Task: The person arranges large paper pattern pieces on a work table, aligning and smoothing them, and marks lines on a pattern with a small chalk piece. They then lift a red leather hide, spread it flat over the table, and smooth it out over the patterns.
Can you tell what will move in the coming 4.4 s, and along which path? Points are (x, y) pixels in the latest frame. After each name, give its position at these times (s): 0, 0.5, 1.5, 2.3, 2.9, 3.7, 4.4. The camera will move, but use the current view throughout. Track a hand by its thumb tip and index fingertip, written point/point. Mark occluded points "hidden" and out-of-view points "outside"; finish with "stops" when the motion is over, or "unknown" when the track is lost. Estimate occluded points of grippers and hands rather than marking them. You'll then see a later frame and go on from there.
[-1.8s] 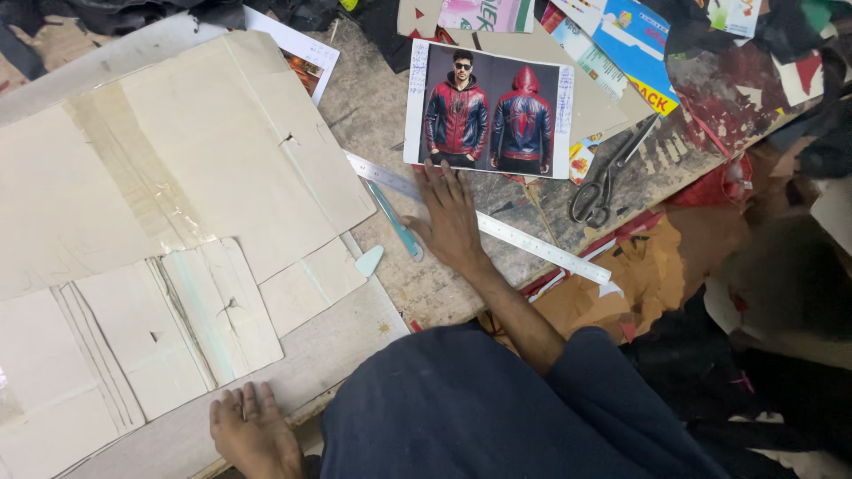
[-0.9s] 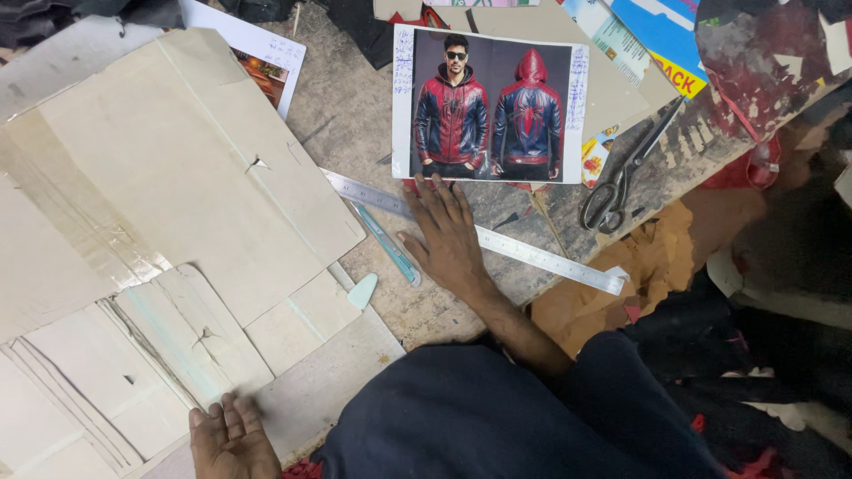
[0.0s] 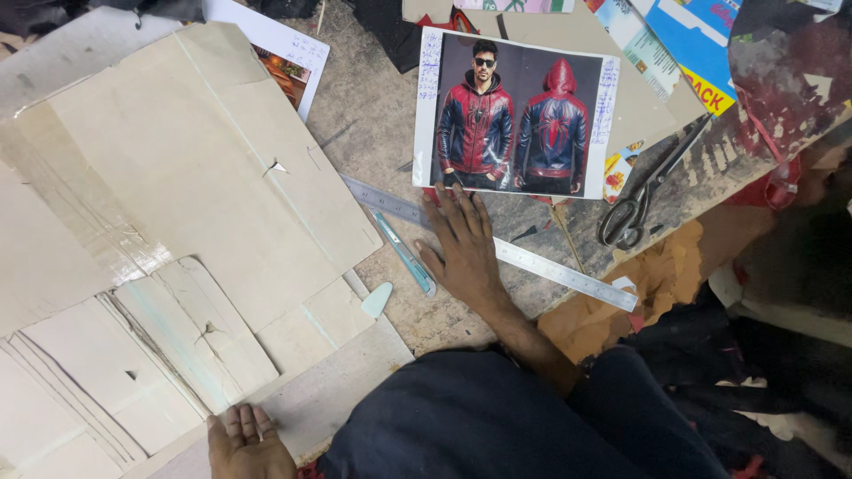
cardboard sleeve pattern: (100, 373) (31, 368) (102, 337) (108, 451) outside outside outside
large taped cardboard body pattern: (146, 180) (146, 180) (146, 180) (146, 180) (146, 180) (128, 208) (222, 119)
left hand: (208, 426)/(220, 419) (142, 396)/(148, 385) (274, 407)/(261, 392) outside outside unknown
right hand: (418, 246)/(427, 200) (416, 244)/(427, 201) (421, 235)/(427, 196) (427, 264)/(421, 241) (217, 386)/(216, 357) (169, 325)/(182, 287) (247, 178)/(289, 138)

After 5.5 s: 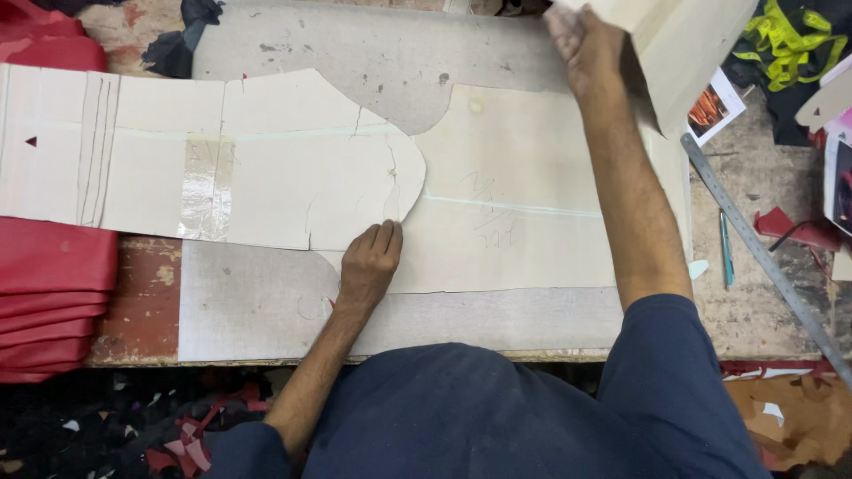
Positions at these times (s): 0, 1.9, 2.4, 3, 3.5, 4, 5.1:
cardboard sleeve pattern: (200, 157) (153, 230) (153, 230) (153, 230) (134, 205) (125, 209) (113, 200)
cardboard body pattern with angled chalk line: (513, 200) (522, 179) (429, 138) (430, 166) (427, 168) (428, 174) (438, 171)
left hand: (387, 239)/(393, 226) (457, 196)/(457, 178) (406, 169)/(408, 160) (346, 231)/(345, 215) (368, 306)/(373, 268) (378, 311)/(380, 259) (372, 293)/(376, 278)

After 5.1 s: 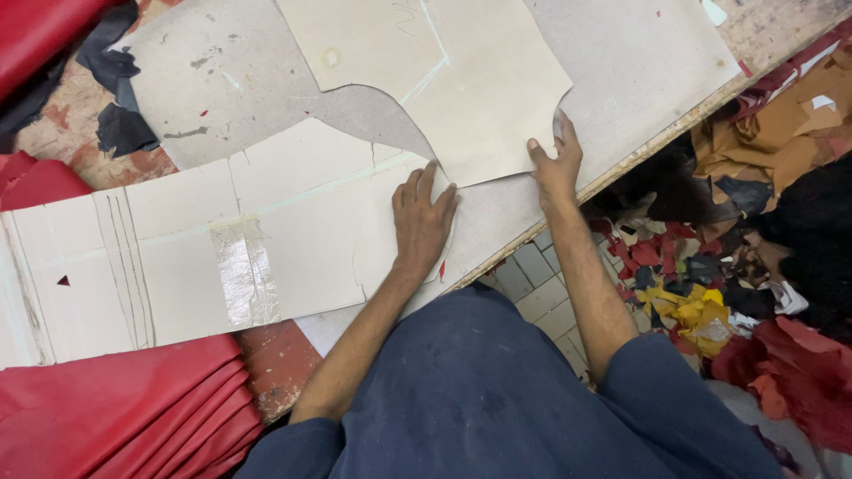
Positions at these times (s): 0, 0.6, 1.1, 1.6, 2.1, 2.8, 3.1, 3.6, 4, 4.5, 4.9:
cardboard sleeve pattern: (220, 246) (215, 252) (209, 251) (210, 251) (212, 250) (209, 250) (212, 249) (212, 252) (200, 259) stops
cardboard body pattern with angled chalk line: (433, 67) (411, 71) (365, 80) (349, 84) (356, 69) (365, 61) (356, 64) (351, 58) (346, 59) (341, 59) (344, 66)
left hand: (456, 202)/(451, 188) (469, 208)/(457, 192) (469, 209)/(458, 191) (466, 209)/(457, 191) (463, 207)/(456, 192) (457, 207)/(456, 191) (456, 206)/(454, 189) (430, 204)/(432, 185) (411, 194)/(403, 169) (374, 181)/(367, 150) (371, 184)/(365, 152)
right hand: (528, 137)/(558, 102) (522, 128)/(545, 89) (508, 116)/(517, 70) (499, 111)/(509, 64) (505, 112)/(521, 64) (510, 115)/(526, 75) (509, 110)/(524, 70) (507, 101)/(521, 60) (503, 104)/(516, 64) stops

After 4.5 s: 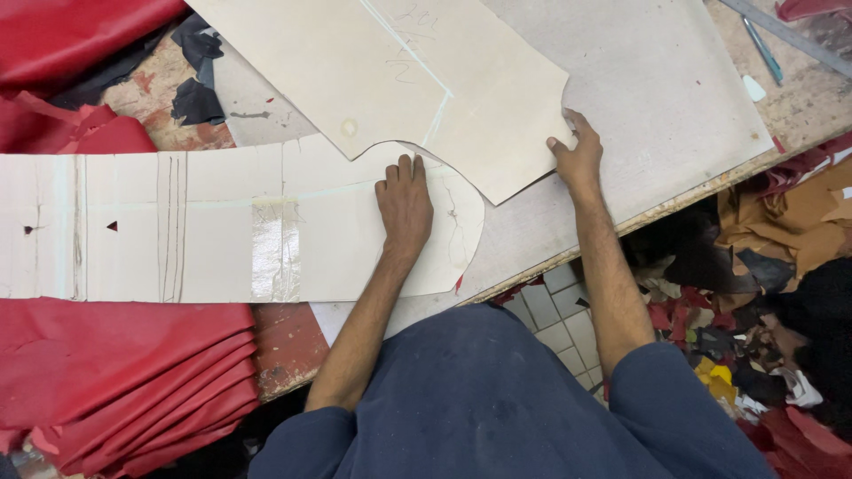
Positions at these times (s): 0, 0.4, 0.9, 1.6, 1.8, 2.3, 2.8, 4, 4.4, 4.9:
cardboard sleeve pattern: (246, 224) (244, 227) (264, 224) (321, 217) (302, 221) (278, 231) (293, 221) (484, 227) (474, 222) (474, 218)
cardboard body pattern with angled chalk line: (406, 73) (408, 80) (403, 65) outside outside stops
light blue tailor's chalk: (754, 88) (754, 88) (754, 88) (754, 88) (751, 85) (746, 78) (667, 123) (576, 170) (558, 174) (554, 176)
left hand: (415, 188)/(414, 157) (411, 190)/(412, 159) (420, 185)/(414, 158) (471, 173)/(413, 160) (475, 166)/(409, 162) (451, 169)/(407, 158) (454, 239)/(437, 189) (651, 231)/(608, 213) (637, 217)/(598, 191) (635, 215)/(599, 191)
right hand: (546, 135)/(564, 101) (546, 137)/(564, 104) (545, 129)/(565, 100) outside (753, 37)/(765, 7) (750, 83)/(756, 69) (676, 127)/(670, 115) (587, 170)/(572, 160) (573, 173)/(557, 166) (568, 175)/(552, 168)

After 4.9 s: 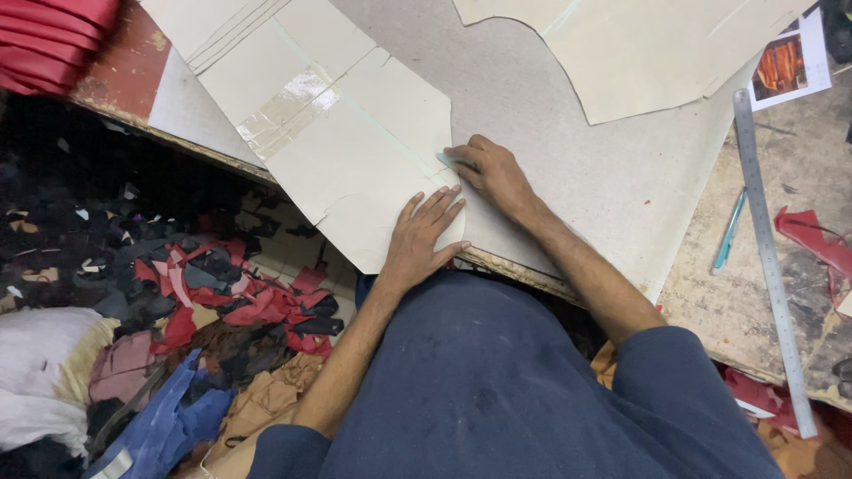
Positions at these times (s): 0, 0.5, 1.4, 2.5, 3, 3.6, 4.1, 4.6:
cardboard sleeve pattern: (313, 100) (305, 98) (320, 105) (356, 97) (368, 104) stops
light blue tailor's chalk: (447, 161) (437, 154) (618, 220) (624, 222) stops
printed photo of red and blue jacket: hidden hidden hidden hidden hidden outside outside (679, 166)
left hand: (470, 246)/(462, 201) (466, 243)/(460, 200) (456, 246)/(455, 201) (477, 214)/(483, 171) (519, 230)/(537, 209) (621, 261)/(637, 254) (626, 258)/(643, 250) (642, 215)/(631, 200)
right hand: (456, 168)/(451, 152) (447, 164)/(440, 146) (613, 225)/(627, 213) (618, 228)/(637, 213) outside outside outside (705, 248)/(758, 221)

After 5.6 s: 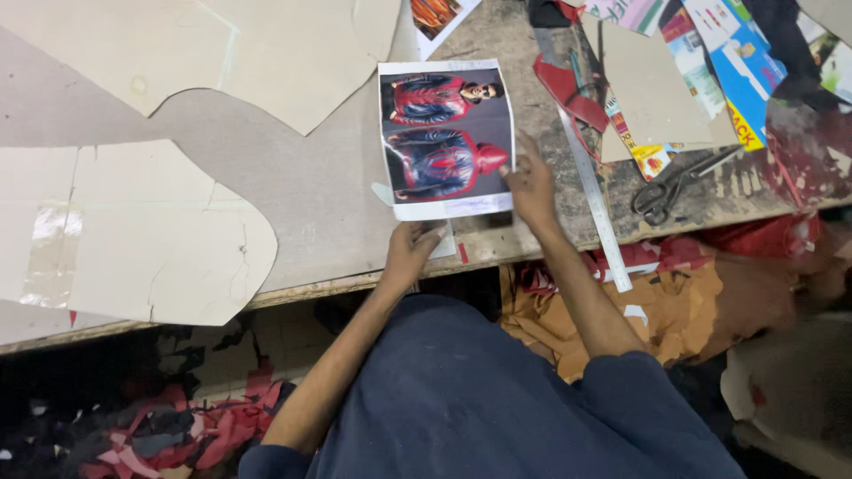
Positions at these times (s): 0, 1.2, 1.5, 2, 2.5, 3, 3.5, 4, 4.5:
light blue tailor's chalk: (382, 193) (382, 193) (382, 193) (385, 190) (275, 202) stops
printed photo of red and blue jacket: (446, 138) (472, 128) (477, 129) (483, 117) stops
left hand: (439, 233)/(436, 214) (440, 262)/(457, 243) (431, 280)/(435, 261) (369, 301)/(364, 285) (321, 305)/(323, 291) (292, 305)/(279, 269) (297, 305)/(283, 266) (293, 301)/(283, 263) (294, 298)/(285, 262)
right hand: (502, 169)/(517, 127) (525, 155)/(538, 125) (502, 179)/(503, 156) (393, 200)/(385, 179) (284, 202)/(273, 186) (282, 207)/(270, 199) (284, 208)/(270, 199) (282, 209)/(271, 200) (283, 201)/(278, 190)

